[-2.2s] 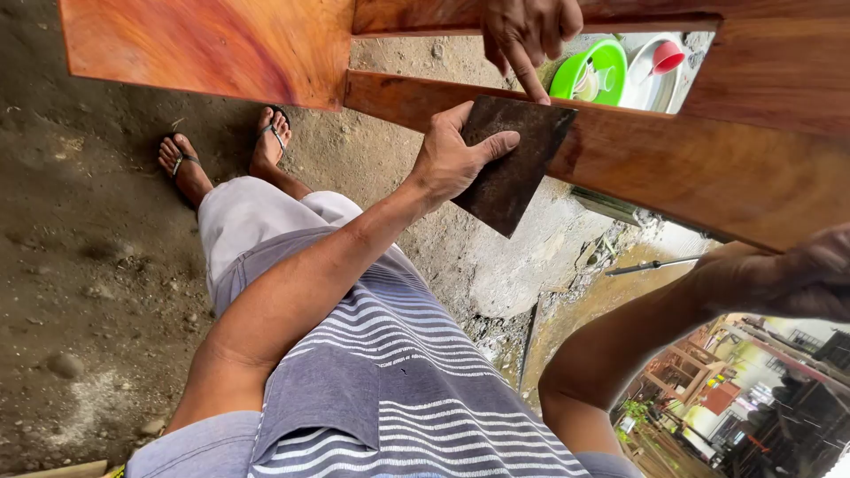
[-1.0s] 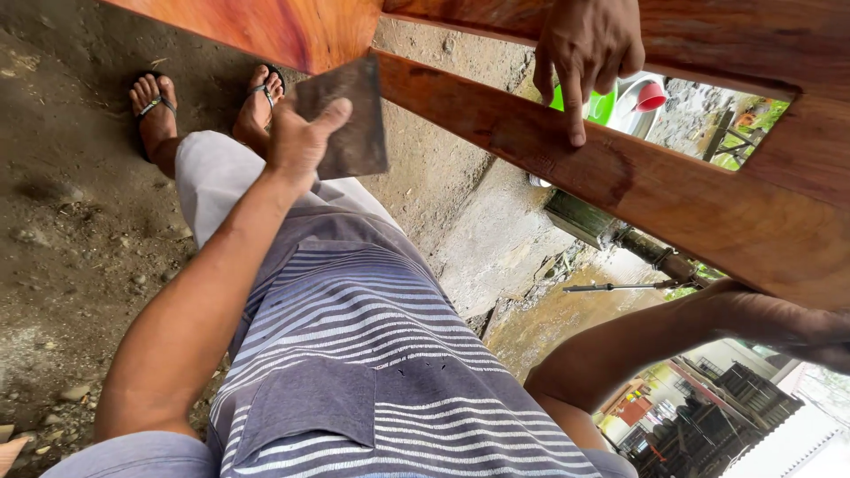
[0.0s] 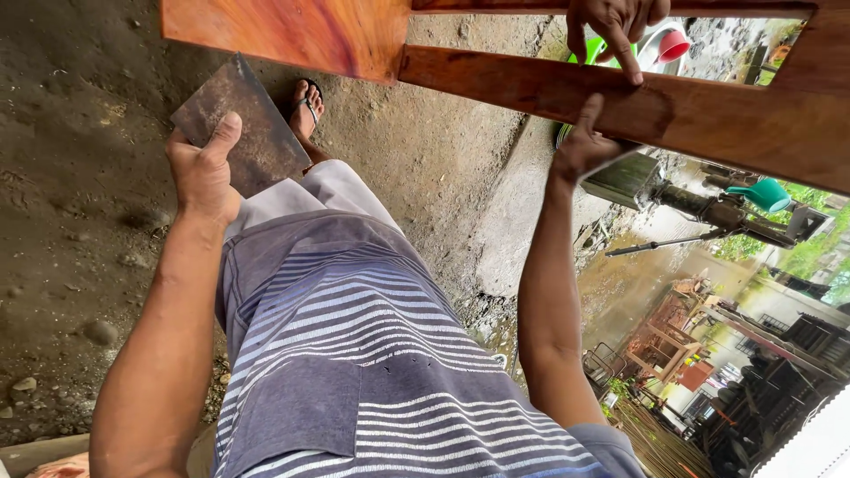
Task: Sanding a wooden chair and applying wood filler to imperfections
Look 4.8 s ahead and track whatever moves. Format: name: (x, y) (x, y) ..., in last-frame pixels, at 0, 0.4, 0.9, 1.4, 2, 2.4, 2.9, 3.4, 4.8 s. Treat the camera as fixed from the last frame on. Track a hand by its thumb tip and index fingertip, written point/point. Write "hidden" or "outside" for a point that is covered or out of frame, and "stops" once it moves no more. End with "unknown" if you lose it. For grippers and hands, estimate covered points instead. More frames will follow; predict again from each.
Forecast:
rectangular metal scraper: (242, 127) (220, 125) (233, 114) (237, 119) (289, 103) (276, 67) (276, 58) (269, 67) (188, 155)
left hand: (242, 111)/(223, 103) (216, 104)/(199, 97) (233, 93)/(210, 77) (216, 85)/(210, 82) (273, 100)/(260, 103) (262, 63)/(245, 59) (260, 51)/(244, 38) (248, 49)/(243, 60) (157, 149)/(159, 156)
right hand: (594, 93)/(645, 113) (576, 91)/(585, 112) (532, 131)/(557, 122) (431, 213)/(425, 225) (424, 274)/(422, 275) (410, 311)/(407, 313) (411, 325)/(405, 327) (427, 278)/(431, 271) (529, 176)/(575, 126)

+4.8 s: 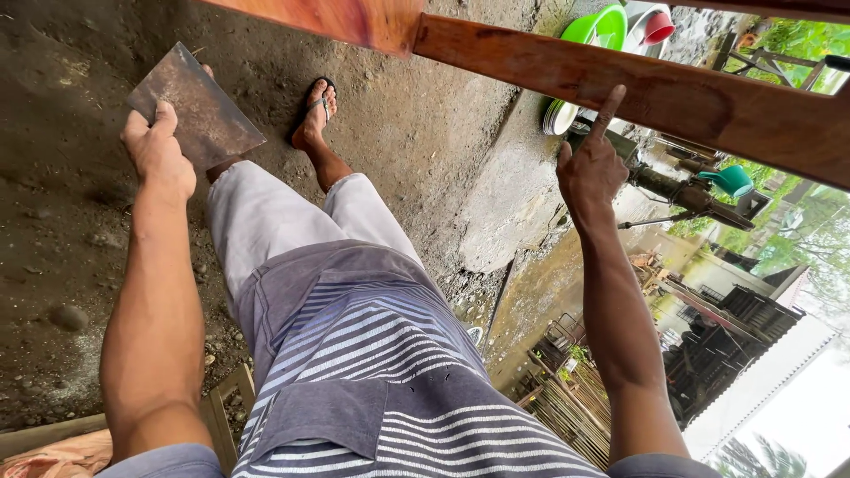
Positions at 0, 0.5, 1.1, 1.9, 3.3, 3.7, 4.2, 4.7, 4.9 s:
rectangular metal scraper: (197, 109) (194, 118) (205, 105) (210, 110) (239, 88) (237, 92) (209, 103) (210, 90) (210, 93)
left hand: (162, 101)/(163, 108) (163, 108)/(162, 114) (169, 91)/(170, 94) (172, 94)/(171, 93) (239, 68)/(218, 62) (236, 72)/(216, 67) (206, 82)/(186, 79) (206, 67)/(186, 61) (203, 72)/(182, 67)
right hand: (565, 146)/(627, 94) (588, 152)/(650, 99) (467, 246)/(487, 212) (613, 172)/(691, 125) (416, 244)/(420, 232) (559, 172)/(608, 142) (623, 167)/(682, 114) (580, 175)/(624, 128) (490, 194)/(493, 179)

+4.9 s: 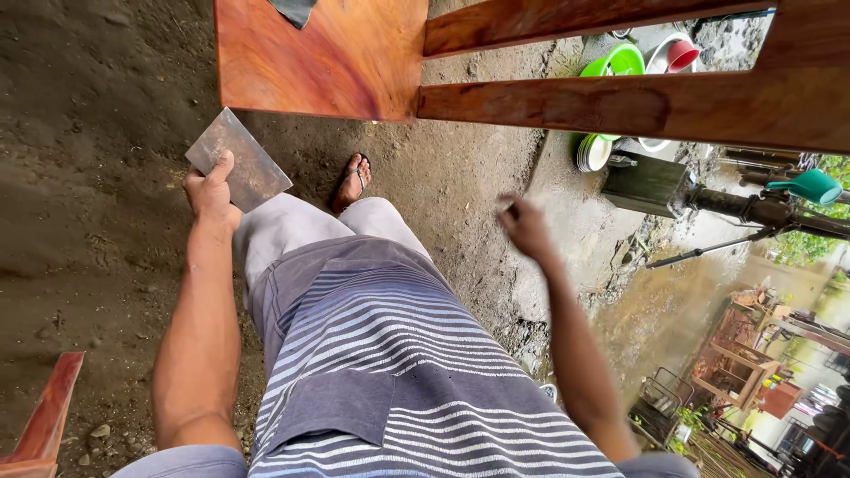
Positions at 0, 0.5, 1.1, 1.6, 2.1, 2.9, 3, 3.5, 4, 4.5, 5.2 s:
rectangular metal scraper: (240, 162) (251, 161) (314, 206) (463, 90) outside outside outside outside outside outside outside
left hand: (234, 147)/(221, 146) (252, 147)/(234, 142) (332, 201)/(307, 189) (473, 170)/(455, 169) outside outside outside outside outside outside outside
right hand: (490, 217)/(492, 203) (381, 346)/(381, 337) (486, 306)/(477, 295) (536, 199)/(532, 199) (663, 29)/(657, 31) outside outside outside outside outside outside

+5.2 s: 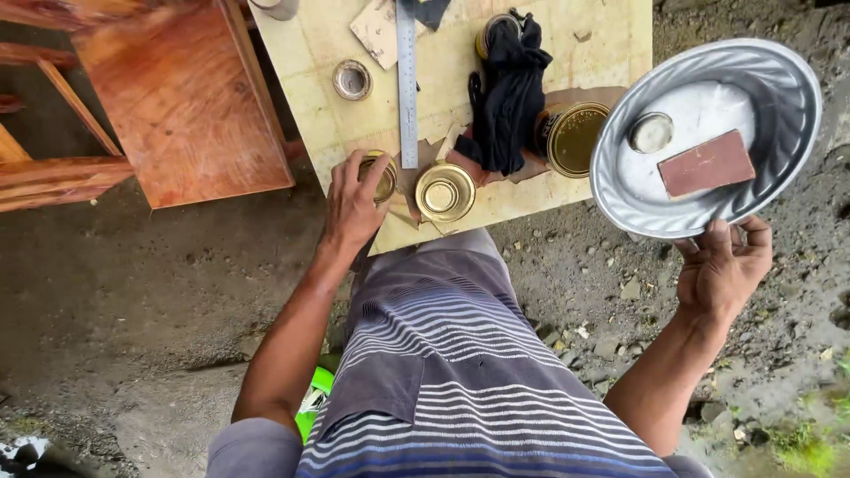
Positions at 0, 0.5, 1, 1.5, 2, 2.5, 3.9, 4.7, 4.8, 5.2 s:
fluted silver bowl with its contents: (707, 139) (653, 173) (594, 188) (379, 187) (343, 177) (353, 172) stops
yellow and black can with gold lid: (376, 175) (465, 73) stops
small blue tin of red tint: (276, 5) (276, 5) outside (234, 54) (307, 138) (325, 165) (380, 189) (407, 98) (401, 92) (392, 98)
small round red-stained lid: outside outside outside (216, 49) (302, 133) (302, 164) outside stops
left hand: (392, 197)/(385, 148) (459, 107)/(469, 38) (304, 7)/outside (251, 69)/(204, 32) (311, 158)/(295, 112) (306, 165)/(302, 149) outside (280, 5)/outside (278, 7)/outside (344, 46)/(346, 4)
right hand: (720, 212)/(739, 212) (685, 242)/(698, 236) (638, 243)/(647, 231) (433, 202)/(438, 193) (356, 193)/(367, 143) (329, 185)/(331, 146) (374, 208)/(392, 177) (393, 114)/(416, 86) (397, 115)/(411, 80) (388, 122)/(396, 79)

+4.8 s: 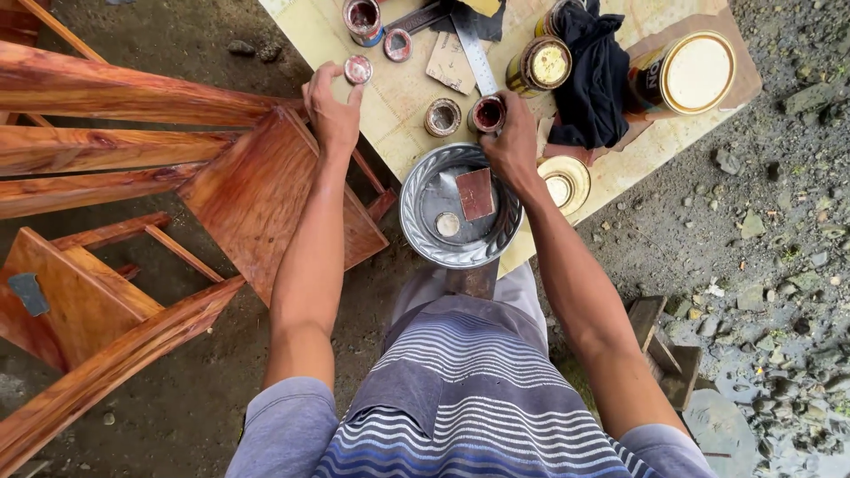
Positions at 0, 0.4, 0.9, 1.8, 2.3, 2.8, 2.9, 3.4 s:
fluted silver bowl with its contents: (460, 206) (460, 206) (460, 206) (460, 206) (460, 205) (579, 241) (637, 250) (672, 227)
yellow and black can with gold lid: (541, 65) (541, 65) (541, 65) (540, 34) (532, 45) stops
small blue tin of red tint: (487, 114) (481, 124) (482, 106) (484, 97) stops
creased red sandpaper strip with beige back: (452, 62) (452, 62) (453, 52) (339, 155) (331, 195) (399, 194) (438, 211) (452, 214)
left hand: (362, 89)/(343, 72) (425, 97)/(417, 62) (432, 40)/(441, 29) (318, 199)/(318, 194) (319, 241)/(312, 235) (372, 231)/(372, 229) (408, 232)/(413, 238) (438, 303)/(430, 284)
right hand: (491, 136)/(496, 99) (485, 146)/(481, 104) (489, 133)/(492, 84) (514, 51)/(579, 1) (498, 245)/(503, 241) (599, 293)/(607, 284) (641, 306)/(654, 301) (667, 284)/(678, 281)

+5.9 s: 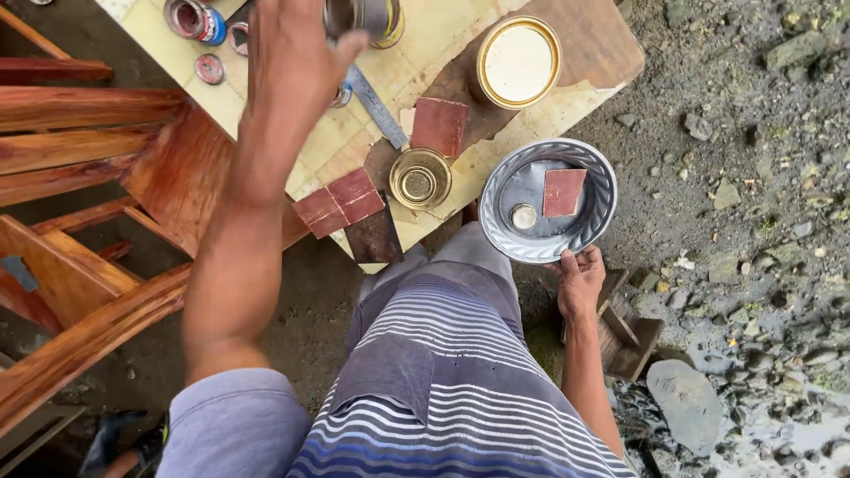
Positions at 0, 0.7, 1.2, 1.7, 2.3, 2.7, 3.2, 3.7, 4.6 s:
fluted silver bowl with its contents: (549, 200) (548, 200) (491, 212) (439, 192) (524, 188) (610, 116) outside outside outside
wide gold tin with ringed lid: (420, 179) (420, 182) (424, 70) (417, 67) stops
creased red sandpaper strip with beige back: (339, 202) (339, 202) (339, 202) (337, 208) (349, 203) (346, 205) (348, 201) (290, 190) (404, 176)
small yellow tin with silver lid: (348, 13) (313, 178) stops
left hand: (359, 80)/(340, 13) (427, 214)/(432, 159) (439, 108)/(415, 45) (341, 220)/(332, 212) (327, 217)/(285, 205) (316, 221)/(288, 211) (303, 222)/(299, 215) (245, 226)/(243, 220) (370, 241)/(353, 217)
right hand: (568, 248)/(576, 245) (568, 248)/(576, 246) (522, 250)/(529, 245) (491, 222)/(496, 213) (557, 233)/(569, 226) (607, 174)/(624, 167) (546, 1)/outside outside (378, 203)/(382, 192)

